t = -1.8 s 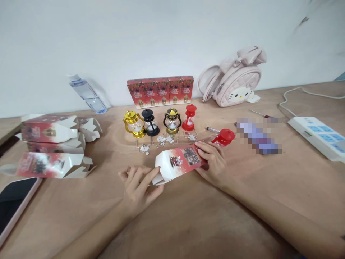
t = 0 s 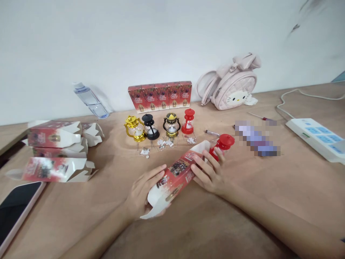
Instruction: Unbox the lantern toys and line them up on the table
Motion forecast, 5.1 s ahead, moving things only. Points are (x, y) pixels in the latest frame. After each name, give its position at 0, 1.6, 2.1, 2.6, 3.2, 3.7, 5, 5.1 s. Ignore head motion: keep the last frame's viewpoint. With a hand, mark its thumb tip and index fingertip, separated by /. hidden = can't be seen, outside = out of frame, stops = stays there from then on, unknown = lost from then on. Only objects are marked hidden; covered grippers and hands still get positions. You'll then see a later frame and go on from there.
red printed cardboard box: (175, 178) hidden hidden (27, 148) stops
red lantern with oval globe: (221, 147) (221, 147) (219, 149) (207, 158) (179, 185) (164, 172) (168, 172) (167, 171)
wire lantern handle: hidden hidden hidden (205, 151) (180, 176) (169, 167) (183, 164) (185, 161)
right hand: (193, 170)/(188, 169) (193, 172)/(190, 168) (208, 149)/(234, 131) (206, 158)/(213, 139) (203, 163)/(191, 145) (201, 155)/(200, 141) (188, 171)/(188, 179) (192, 162)/(191, 170)

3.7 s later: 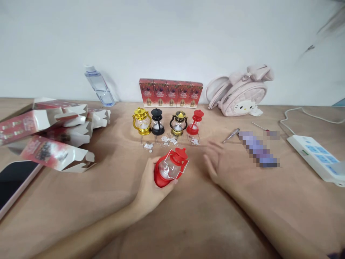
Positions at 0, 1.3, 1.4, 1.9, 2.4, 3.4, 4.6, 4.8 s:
red lantern with oval globe: (170, 168) (173, 168) (172, 167) (178, 173) (180, 175) (177, 169) (165, 183) (165, 186)
wire lantern handle: (176, 163) (191, 162) (193, 160) (198, 165) (201, 169) (200, 168) (205, 137) (206, 137)
white battery cover: hidden hidden hidden hidden hidden hidden (163, 188) (168, 193)
left hand: (174, 178)/(164, 162) (175, 175)/(170, 163) (174, 174)/(169, 162) (178, 182)/(173, 168) (180, 185)/(175, 171) (176, 176)/(168, 168) (174, 187)/(162, 171) (172, 187)/(168, 178)
right hand: (206, 157)/(208, 143) (193, 169)/(191, 177) (198, 162)/(195, 169) (193, 158)/(192, 163) (191, 169)/(189, 167) (196, 158)/(195, 163) (210, 142)/(205, 142) (211, 142)/(206, 140)

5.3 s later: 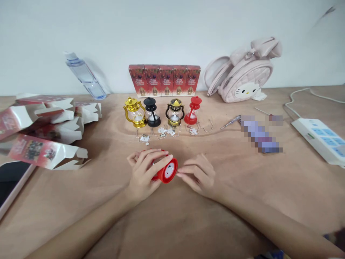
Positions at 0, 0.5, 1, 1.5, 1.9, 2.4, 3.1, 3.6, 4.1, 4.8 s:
small battery pull tab: hidden hidden hidden (178, 171) (182, 162) (211, 127) stops
left hand: (164, 166)/(172, 157) (166, 169)/(177, 162) (165, 170)/(177, 161) (164, 168)/(174, 157) (161, 169)/(175, 158) (160, 171)/(176, 159) (162, 169)/(173, 154) (166, 169)/(174, 157) (168, 171)/(175, 161) (165, 173)/(178, 161)
right hand: (180, 173)/(180, 172) (177, 172)/(177, 174) (178, 172)/(178, 173) (181, 173)/(180, 174) (188, 163)/(183, 164) (213, 131)/(211, 127) (181, 168)/(178, 167) (178, 174)/(177, 178) (180, 176)/(179, 180) (180, 179)/(179, 183)

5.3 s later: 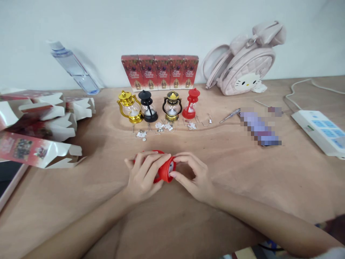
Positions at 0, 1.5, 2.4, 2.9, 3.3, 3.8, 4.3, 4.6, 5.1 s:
white battery cover: (172, 168) (179, 168) (198, 120) stops
right hand: (173, 173)/(173, 163) (183, 167)/(171, 165) (209, 121)/(213, 113) (213, 120)/(213, 117) (205, 123)/(204, 118) (201, 124)/(201, 118) (206, 126)/(204, 120) (204, 124)/(203, 121) (203, 127)/(200, 119)

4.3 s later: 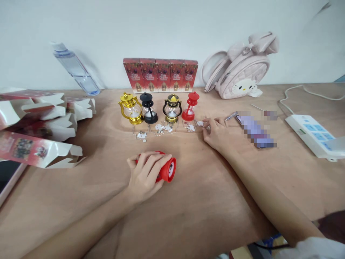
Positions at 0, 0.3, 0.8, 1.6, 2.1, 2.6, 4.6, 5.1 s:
left hand: (158, 169)/(170, 157) (158, 169)/(170, 156) (158, 169)/(170, 156) (158, 169)/(171, 155) (159, 169)/(169, 157) (159, 170)/(170, 157) (164, 169)/(166, 155) (165, 166)/(170, 154)
right hand: (205, 129)/(203, 122) (203, 126)/(202, 123) (202, 129)/(199, 121) (203, 126)/(200, 125) (203, 126)/(200, 123) (206, 123)/(201, 121) (161, 177)/(160, 181) (173, 168)/(172, 170)

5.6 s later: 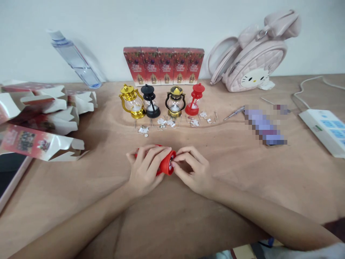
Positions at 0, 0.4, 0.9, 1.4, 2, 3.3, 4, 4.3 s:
right hand: (177, 162)/(174, 164) (176, 162)/(173, 164) (176, 162)/(173, 164) (177, 162)/(173, 163) (177, 161)/(174, 164) (174, 162)/(176, 164) (190, 139)/(194, 139) (177, 158)/(174, 158)

